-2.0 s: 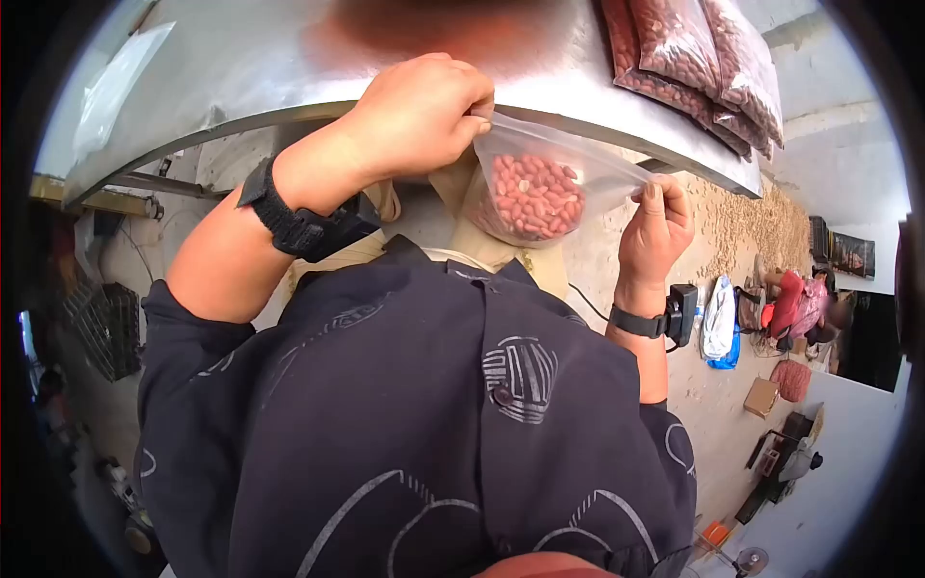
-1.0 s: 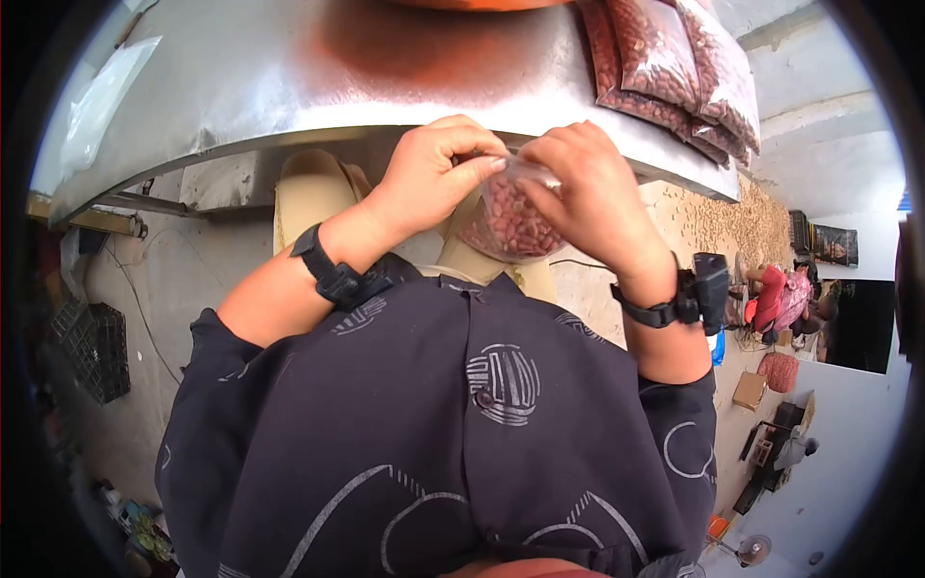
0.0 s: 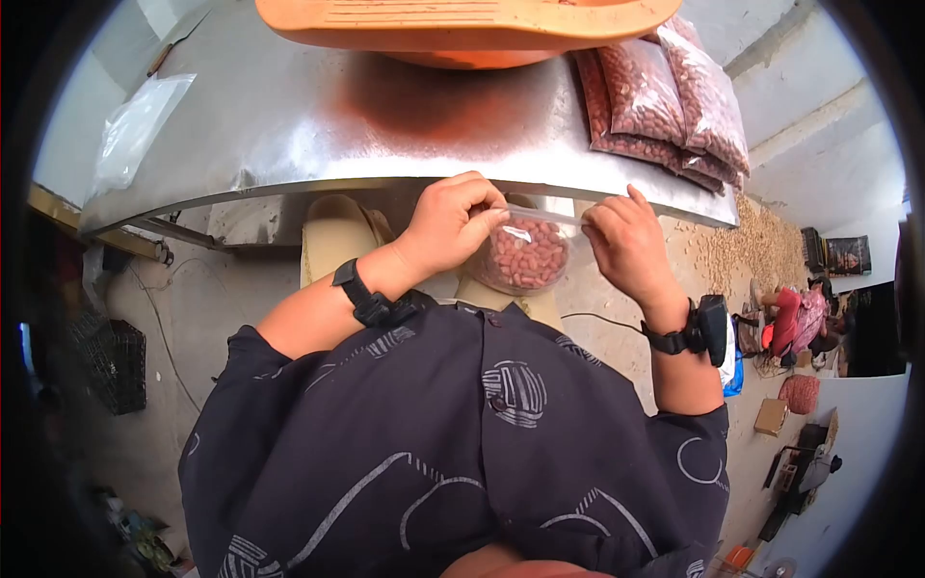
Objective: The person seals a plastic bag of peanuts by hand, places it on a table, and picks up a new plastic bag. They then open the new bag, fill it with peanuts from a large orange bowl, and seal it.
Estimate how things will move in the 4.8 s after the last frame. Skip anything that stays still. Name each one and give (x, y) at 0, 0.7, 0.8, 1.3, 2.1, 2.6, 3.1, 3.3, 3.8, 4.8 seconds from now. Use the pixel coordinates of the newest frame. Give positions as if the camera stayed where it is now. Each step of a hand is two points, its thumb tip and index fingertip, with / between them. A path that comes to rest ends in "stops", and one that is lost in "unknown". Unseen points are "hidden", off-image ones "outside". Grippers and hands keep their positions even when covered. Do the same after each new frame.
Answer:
clear zip bag full of peanuts: (525, 251) (539, 251) (539, 249) (533, 252) (631, 239) (779, 79) outside (695, 22) (694, 4) hidden
left hand: (499, 215)/(497, 210) (502, 217)/(499, 214) (503, 213)/(498, 209) (510, 222)/(515, 189) (595, 271)/(605, 214) (446, 272)/(466, 248) (359, 254)/(364, 245) (361, 248)/(367, 240) (362, 244)/(371, 239) (208, 200)/(207, 210)
right hand: (593, 228)/(592, 223) (637, 248)/(640, 247) (621, 262)/(624, 256) (525, 297)/(546, 232) (613, 303)/(615, 241) (799, 105)/(786, 88) (740, 3)/(733, 3) (706, 23)/(705, 28) (669, 27)/(678, 2) (684, 93)/(671, 83)

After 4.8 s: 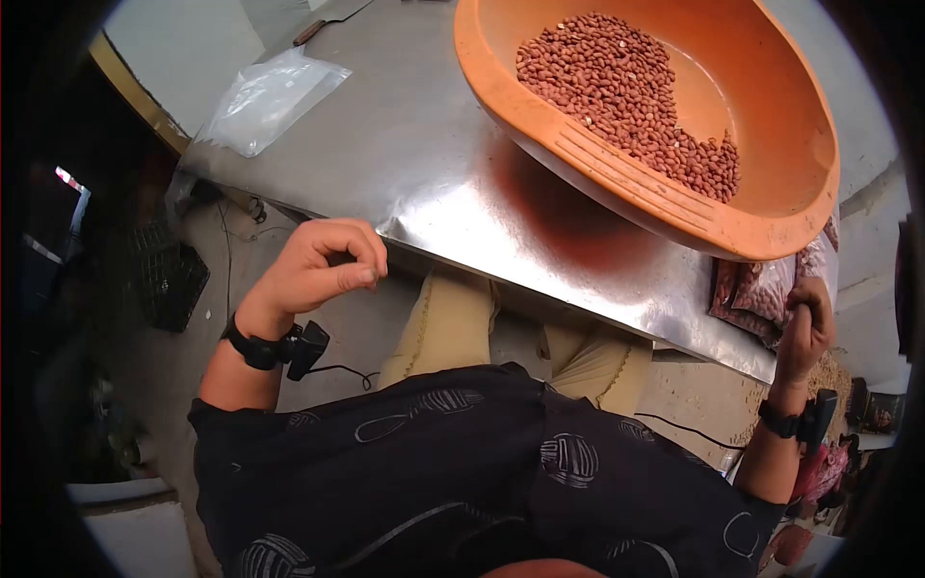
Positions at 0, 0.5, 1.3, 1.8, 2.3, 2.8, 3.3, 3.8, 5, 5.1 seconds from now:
clear plastic zip bag: hidden (274, 92) (420, 187) (497, 297) (517, 287) (521, 290) (535, 303) (509, 303) (420, 79) (435, 74)
large orange bowl: (650, 104) (650, 104) (650, 104) (650, 104) (650, 104) (650, 104) (650, 104) (650, 104) (661, 83) (662, 84)
left hand: (374, 273)/(368, 278) (271, 142)/(267, 110) (331, 222)/(340, 204) (429, 356)/(430, 314) (571, 299)/(572, 288) (551, 287)/(561, 293) (555, 299)/(559, 306) (508, 279)/(512, 257) (394, 7)/(393, 37) outside/(416, 23)
right hand: (801, 303)/(796, 294) (703, 304)/(697, 293) (622, 342)/(604, 328) (565, 324)/(572, 281) (561, 331)/(576, 293) (564, 320)/(570, 293) (587, 301)/(586, 277) (587, 310)/(577, 292) (818, 195)/(805, 189) (810, 189)/(793, 177)

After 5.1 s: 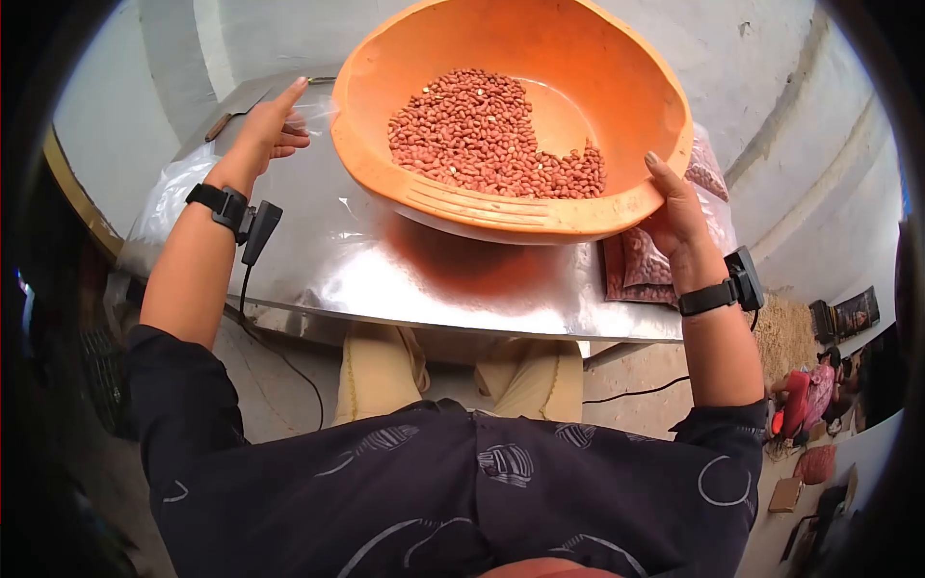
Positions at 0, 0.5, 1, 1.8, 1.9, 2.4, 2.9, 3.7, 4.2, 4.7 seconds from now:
clear plastic zip bag: (321, 159) (357, 191) hidden hidden hidden hidden hidden (366, 181) (256, 155) (388, 285)
large orange bowl: (512, 118) (512, 129) (506, 108) (513, 110) (512, 112) (510, 124) (510, 104) (508, 110) (518, 148) (518, 148)
left hand: (307, 88)/(301, 117) (366, 129)/(367, 121) (395, 128)/(387, 119) (397, 142)/(394, 122) (397, 153)/(393, 133) (392, 156)/(388, 140) (402, 129)/(396, 116) (361, 143)/(359, 139) (247, 159)/(255, 148) (406, 256)/(444, 213)
right hand: (651, 155)/(641, 153) (638, 191)/(636, 169) (639, 141)/(636, 124) (644, 164)/(654, 145) (647, 174)/(657, 156) (645, 168)/(657, 152) (641, 136)/(648, 122) (636, 124)/(662, 95) (499, 225)/(485, 180) (448, 292)/(430, 275)

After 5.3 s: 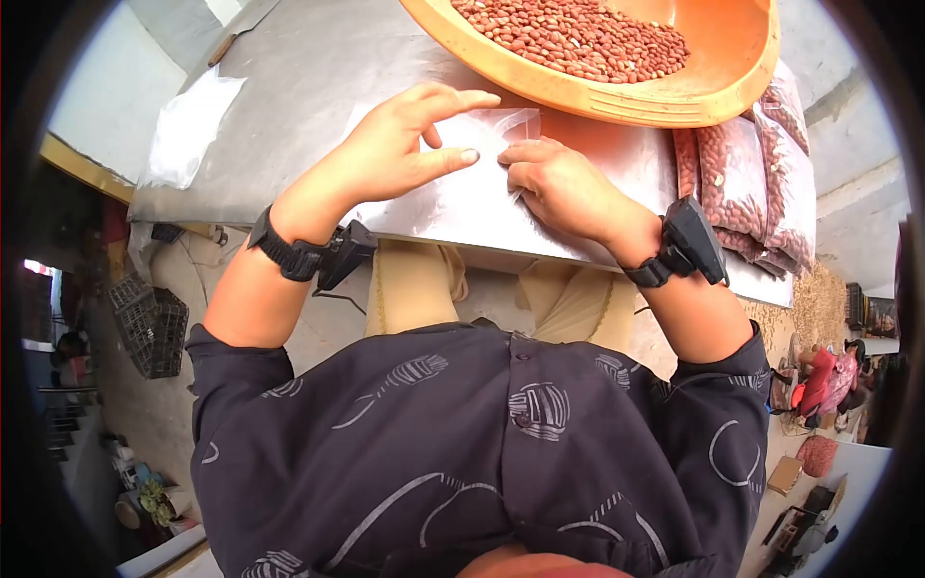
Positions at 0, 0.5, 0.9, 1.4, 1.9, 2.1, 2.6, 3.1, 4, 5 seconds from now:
clear plastic zip bag: (445, 181) (463, 166) (464, 159) (471, 159) (470, 157) (471, 161) (435, 149) (415, 144) (413, 142) (425, 150)
left hand: (452, 156)/(494, 105) (456, 149)/(484, 131) (458, 175)/(474, 159) (462, 175)/(471, 163) (465, 174)/(471, 164) (453, 174)/(472, 161) (423, 147)/(435, 124) (441, 153)/(444, 137) (451, 145)/(452, 133) (454, 149)/(457, 133)
right hand: (523, 190)/(528, 189) (531, 184)/(526, 180) (559, 230)/(546, 189) (642, 233)/(649, 218) (638, 233)/(644, 218) (640, 229)/(639, 218) (639, 47)/(625, 15) (546, 39)/(544, 2) (586, 48)/(568, 34) (451, 106)/(447, 111)

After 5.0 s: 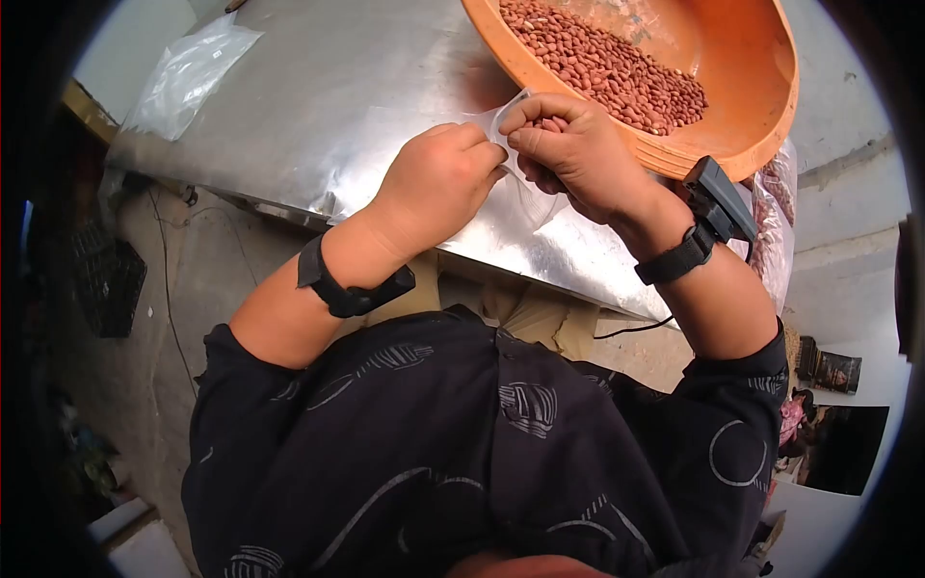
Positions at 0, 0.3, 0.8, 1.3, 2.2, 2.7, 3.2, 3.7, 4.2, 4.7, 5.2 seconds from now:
clear plastic zip bag: (462, 166) (428, 168) (434, 152) (467, 139) (463, 141) (445, 148) (457, 142) (462, 134) (459, 132) (452, 140) (444, 151)
left hand: (491, 172)/(500, 157) (491, 163)/(501, 153) (469, 149)/(480, 136) (457, 151)/(476, 130) (468, 149)/(476, 132) (468, 149)/(475, 133) (470, 148)/(475, 135) (465, 149)/(473, 134) stops
right hand: (509, 133)/(503, 136) (505, 149)/(503, 152) (501, 115)/(484, 115) (612, 110)/(611, 75) (634, 84)/(633, 80) (479, 136)/(478, 139) (552, 53)/(544, 57) (562, 67)/(537, 24) (593, 67)/(576, 54) (570, 53)/(568, 53) (484, 133)/(479, 129)

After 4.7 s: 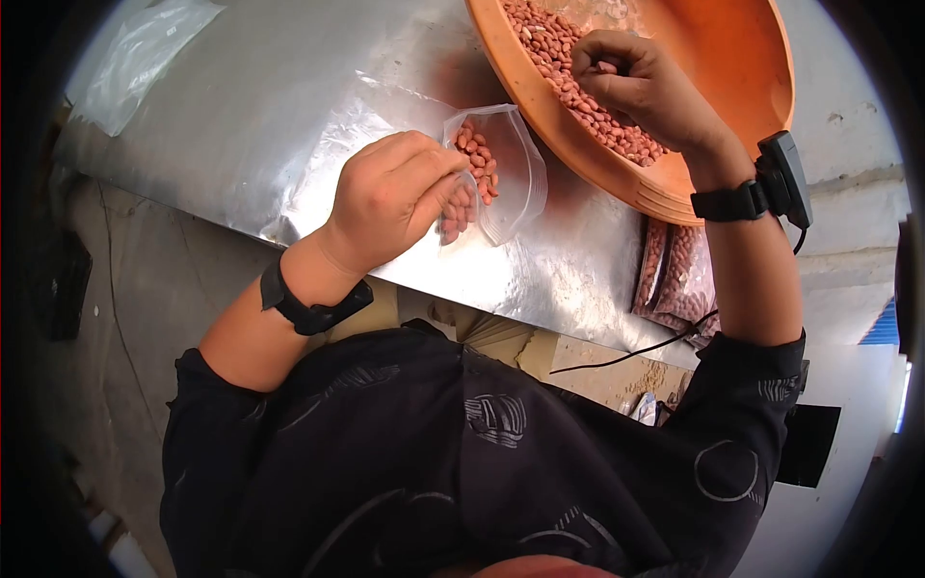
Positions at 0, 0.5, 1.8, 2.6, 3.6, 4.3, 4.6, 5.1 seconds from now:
clear plastic zip bag: (434, 171) (424, 183) hidden (435, 165) (433, 176) (404, 147) (410, 126) (484, 159)
right hand: (585, 82)/(584, 83) (471, 162)/(464, 155) (580, 89)/(571, 70) (599, 64)/(596, 65) (493, 127)/(483, 135) (548, 112)/(548, 104) (570, 155)/(577, 146) (631, 153)/(634, 125)

